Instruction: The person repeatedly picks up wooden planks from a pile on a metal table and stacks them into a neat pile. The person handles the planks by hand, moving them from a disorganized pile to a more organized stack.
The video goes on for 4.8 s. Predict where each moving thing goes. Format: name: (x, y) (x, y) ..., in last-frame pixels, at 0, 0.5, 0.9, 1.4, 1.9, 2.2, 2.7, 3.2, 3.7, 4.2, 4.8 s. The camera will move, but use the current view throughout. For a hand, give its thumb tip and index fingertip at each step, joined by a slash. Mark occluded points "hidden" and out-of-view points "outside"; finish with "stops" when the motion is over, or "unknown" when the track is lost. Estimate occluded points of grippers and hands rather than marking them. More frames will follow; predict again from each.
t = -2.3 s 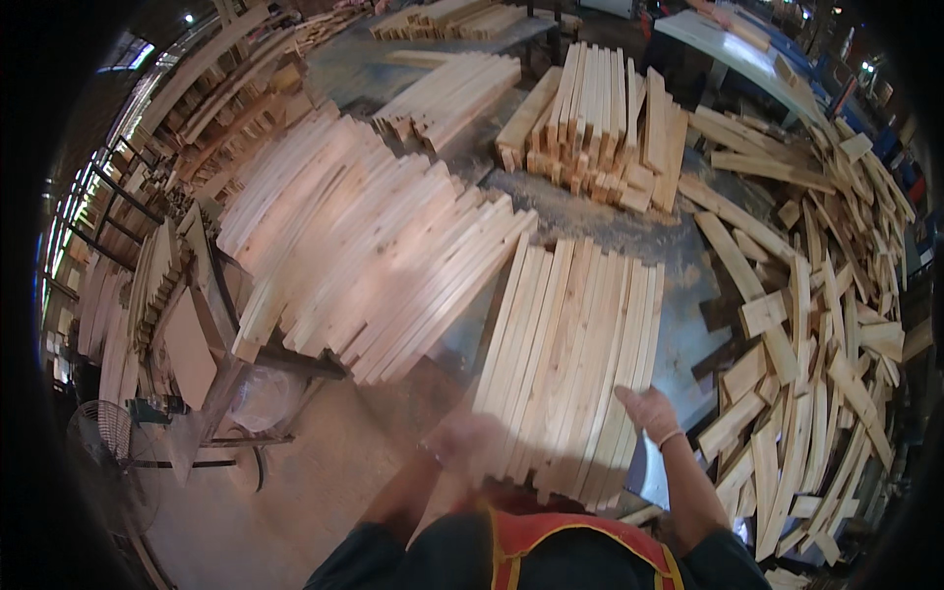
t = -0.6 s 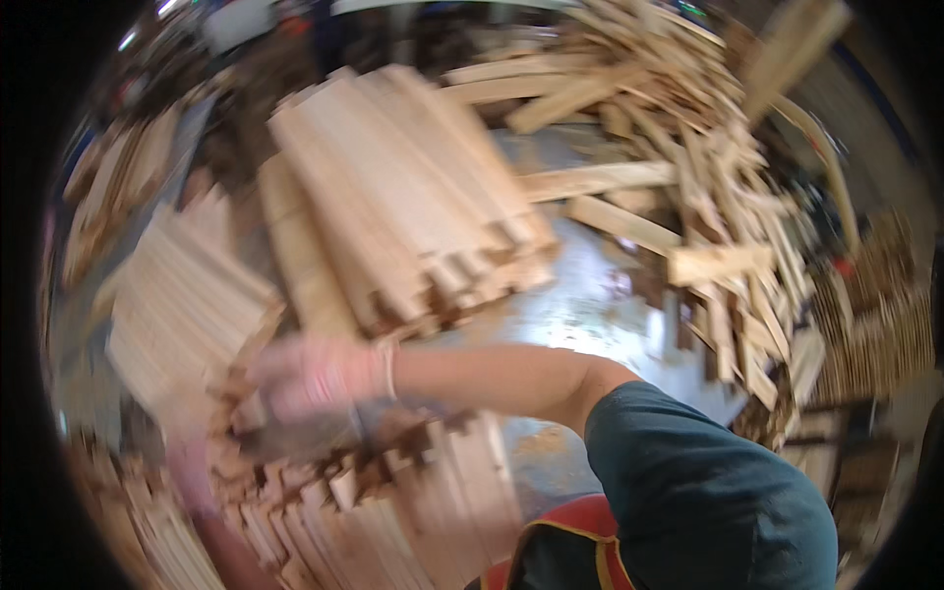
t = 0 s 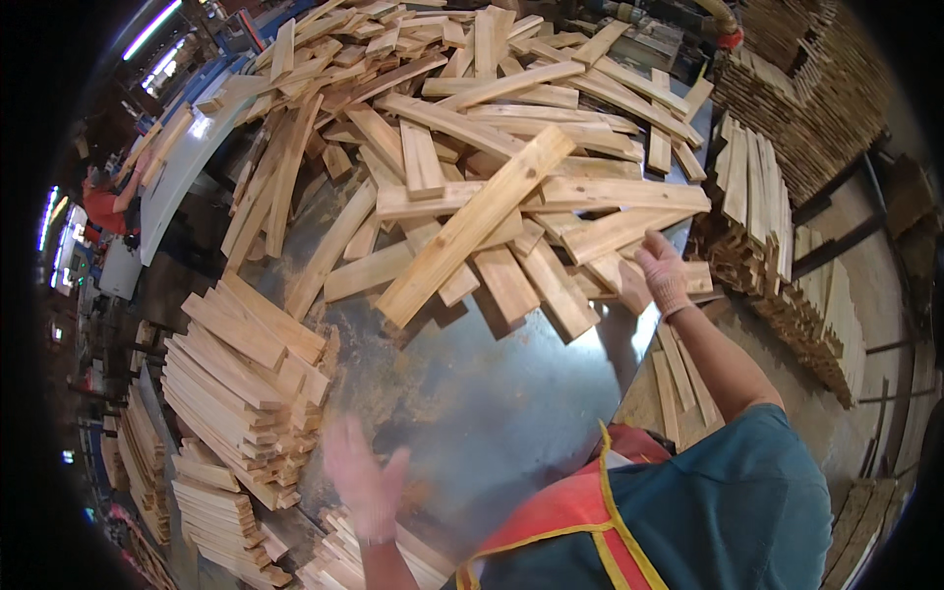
knotty yellowish plank: (475, 226) (499, 233) (439, 428) (410, 555) hidden hidden hidden hidden hidden hidden hidden
pale wooden plank: (619, 195) (610, 186) (499, 333) (420, 536) hidden hidden hidden hidden hidden hidden hidden
pale wooden plank: hidden (400, 229) (400, 229) (400, 229) (400, 229) (412, 226) (439, 297) (494, 438) (426, 550) (444, 550) hidden
pale wooden plank: (450, 127) (450, 127) (450, 127) (450, 127) (451, 116) (457, 113) (419, 187) (497, 458) (497, 458) (462, 424) (443, 561)
pale wooden plank: (420, 155) (420, 155) (420, 155) (420, 155) (420, 155) (420, 155) (420, 155) (420, 155) (420, 155) (463, 350) (438, 515)
left hand: (399, 453)/(353, 421) (484, 341)/(439, 305) (517, 506)/(494, 488) (490, 570)/(451, 579) (455, 432)/(420, 417) (426, 281)/(435, 276) (490, 349)/(479, 330) (546, 507)/(537, 498) (492, 576)/(469, 579) (530, 443)/(472, 437) (531, 549)/(484, 555)
right hand: (627, 251)/(635, 230) (602, 215)/(586, 178) (490, 339)/(475, 324) (419, 544)/(413, 522) (452, 162)/(459, 139) (459, 138)/(471, 121) (469, 266)/(460, 206) (471, 337)/(475, 286) (545, 325)/(539, 276) (646, 212)/(644, 215) (485, 524)/(469, 504)

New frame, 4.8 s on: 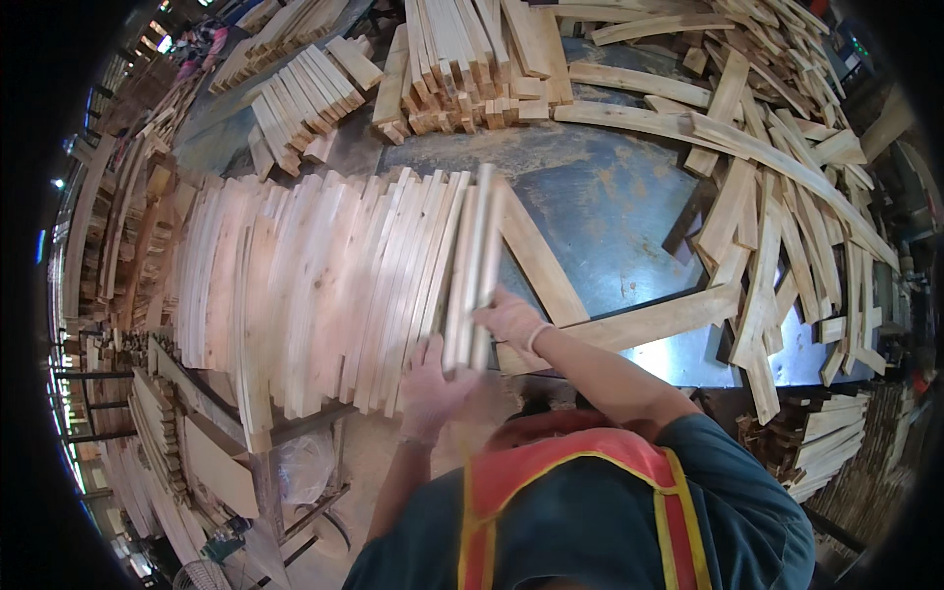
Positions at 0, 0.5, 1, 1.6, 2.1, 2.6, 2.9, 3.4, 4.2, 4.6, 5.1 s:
pale wooden plank: (462, 277) (434, 274) (447, 286) hidden hidden hidden hidden hidden hidden hidden hidden
pale wooden plank: (482, 265) (459, 277) (463, 289) hidden hidden hidden hidden hidden hidden hidden hidden
yellowish wooden plank: (538, 258) (538, 258) (525, 262) (505, 249) (489, 258) (490, 280) (493, 266) hidden hidden hidden hidden
tan wooden plank: (627, 324) (630, 303) (556, 266) (547, 256) (517, 285) (547, 298) (516, 279) hidden hidden hidden hidden
pale wooden plank: (649, 121) (649, 121) (649, 121) (631, 213) (600, 253) (569, 293) (543, 276) hidden hidden hidden hidden
pale wooden plank: hidden hidden hidden hidden hidden hidden hidden (825, 229) (826, 237) (783, 247) (497, 284)
left hand: (475, 378)/(444, 337) (464, 352)/(437, 307) (544, 306)/(514, 280) (575, 341)/(564, 298) (516, 360)/(498, 320) (528, 384)/(525, 344) (487, 384)/(478, 351) (474, 348)/(465, 313) (468, 354)/(457, 319) (487, 347)/(479, 309) (512, 314)/(489, 268)
right hand: (486, 319)/(493, 297) (607, 321)/(620, 274) (611, 162)/(620, 129) (643, 217)/(650, 186) (621, 316)/(629, 266) (556, 320)/(581, 286) (523, 331)/(547, 295) (784, 214)/(804, 214) (805, 261)/(820, 256) (771, 271)/(790, 260) (521, 383)/(512, 352)

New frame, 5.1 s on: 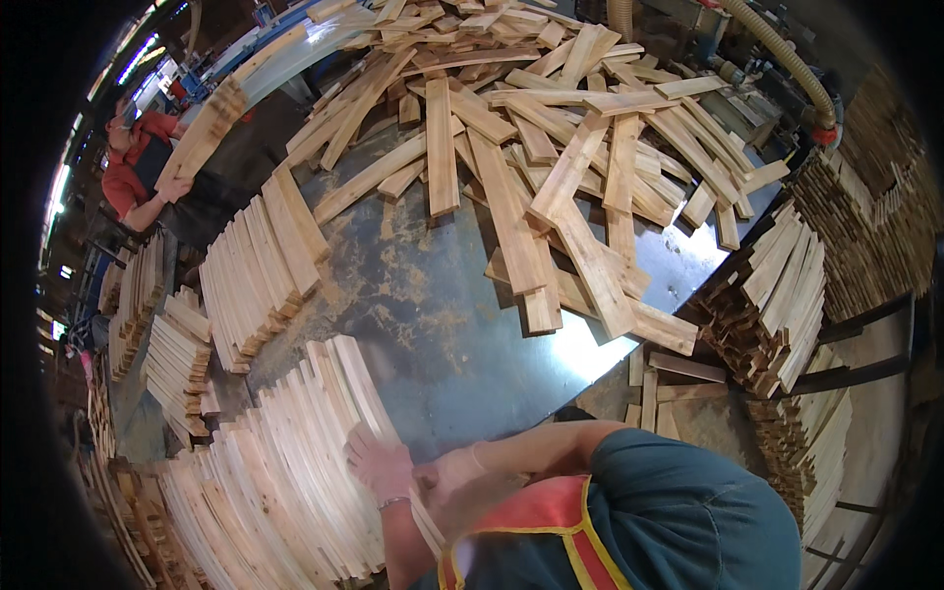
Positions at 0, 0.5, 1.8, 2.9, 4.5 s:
pale wooden plank: (568, 170) (569, 174) (411, 460) hidden hidden
bundle of pale wooden planks: hidden hidden (373, 472) (255, 289) (400, 438)
left hand: (401, 445)/(359, 425) (399, 452)/(357, 433) (387, 558)/(393, 557) (294, 395)/(236, 394) (411, 523)/(408, 513)
right hand: (436, 495)/(419, 474) (561, 162)/(592, 156) (424, 444)/(438, 436) (333, 325)/(331, 268) (439, 373)/(446, 357)

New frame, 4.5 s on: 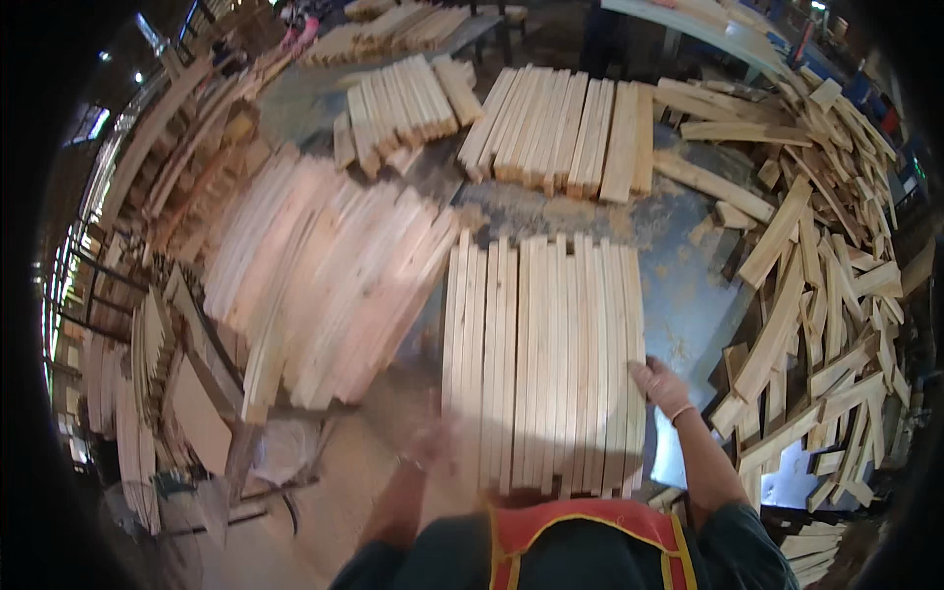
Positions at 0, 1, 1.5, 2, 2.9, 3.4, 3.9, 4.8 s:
bundle of pale wooden planks: (543, 366) (545, 112) stops
tan wooden plank: (781, 235) (781, 235) (781, 235) (733, 266) (569, 367) (458, 270) hidden hidden
knotty wooden plank: (719, 194) (719, 194) (719, 194) (719, 194) (719, 194) (719, 194) (553, 225) (453, 271)
tan wooden plank: hidden hidden hidden hidden (767, 368) (765, 370) (763, 372) (476, 295)
left hand: (453, 417)/(458, 407) (475, 119)/(475, 121) (493, 195)/(489, 165) (619, 346)/(614, 296) (518, 424)/(536, 392) (431, 352)/(420, 313) (528, 232)/(544, 207) (456, 341)/(442, 310)
right hand: (637, 369)/(643, 361) (609, 112)/(614, 116) (683, 256)/(698, 250) (699, 317)/(704, 305) (545, 385)/(573, 368) (452, 332)/(459, 317) (765, 366)/(788, 372) (455, 351)/(469, 339)

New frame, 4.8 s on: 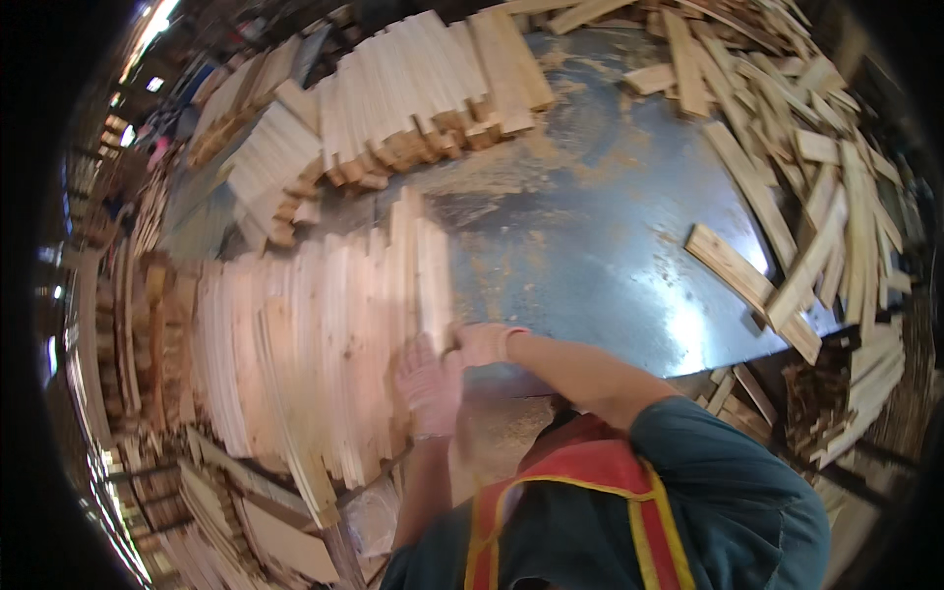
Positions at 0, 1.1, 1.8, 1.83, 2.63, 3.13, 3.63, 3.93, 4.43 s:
yellowish wooden plank: hidden (727, 290) (583, 301) (580, 302) (479, 288) hidden hidden hidden hidden
knotty wooden plank: (752, 291) (742, 294) (669, 279) (649, 280) hidden hidden hidden hidden hidden
pale wooden plank: (752, 192) (751, 201) (691, 271) (673, 272) hidden hidden hidden hidden hidden
tan wooden plank: hidden (818, 189) (818, 189) (818, 189) (818, 189) (822, 192) (736, 276) (624, 270) hidden
knotty yellowish plank: hidden (851, 226) (851, 226) (851, 226) (851, 226) (851, 226) (732, 274) (646, 292) (646, 292)
pale wooden plank: hidden (873, 244) (873, 244) (873, 244) (874, 241) (862, 226) (782, 286) (705, 275) (605, 311)
left hand: (446, 358)/(416, 338) (673, 364)/(673, 308) (579, 367)/(577, 337) (577, 365)/(576, 333) (538, 307)/(515, 274) (796, 217)/(790, 217) (708, 310)/(703, 286) (611, 323)/(580, 306) (607, 329)/(604, 307)
right hand: (451, 368)/(457, 346) (777, 288)/(792, 263) (674, 368)/(685, 339) (645, 373)/(656, 340) (856, 267)/(861, 268) (847, 220)/(850, 220) (756, 257)/(770, 237) (696, 262)/(698, 236) (662, 235)/(662, 201)

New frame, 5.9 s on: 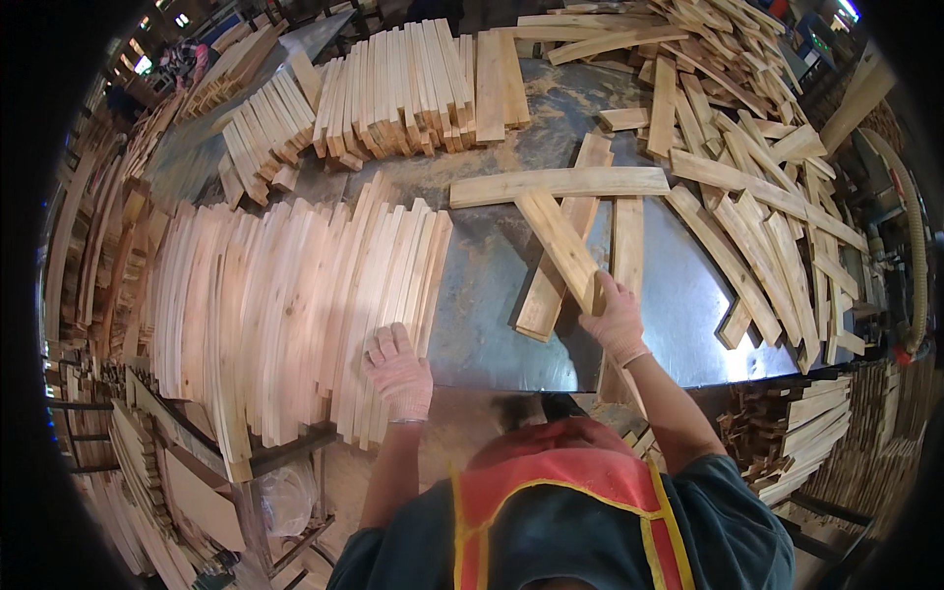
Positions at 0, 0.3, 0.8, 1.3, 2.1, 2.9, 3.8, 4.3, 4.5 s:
yellowish wooden plank: (583, 280) (566, 173) (585, 183) (513, 285) (491, 273) (464, 293) hidden hidden hidden
brownish wooden plank: (565, 236) (565, 236) (522, 261) (482, 303) (475, 271) (452, 299) hidden hidden hidden
pale wooden plank: (558, 184) (558, 184) (558, 184) (558, 184) (530, 212) hidden hidden hidden hidden
pale wooden plank: hidden hidden hidden hidden hidden (737, 316) (594, 252) (484, 296) (473, 331)
pale wooden plank: hidden hidden hidden hidden (674, 168) (674, 168) (674, 168) (612, 190) (513, 300)
left hand: (426, 354)/(397, 323) (537, 343)/(507, 299) (502, 368)/(478, 324) (494, 401)/(461, 355) (482, 372)/(447, 334) (474, 365)/(456, 330) (605, 317)/(590, 303) (496, 357)/(464, 317) (562, 323)/(534, 297)
right hand: (585, 312)/(602, 269) (564, 195)/(559, 156) (577, 201)/(583, 168) (492, 314)/(498, 303) (571, 215)/(547, 180) (470, 363)/(472, 352) (647, 208)/(652, 165) (661, 219)/(655, 184) (581, 354)/(578, 303)

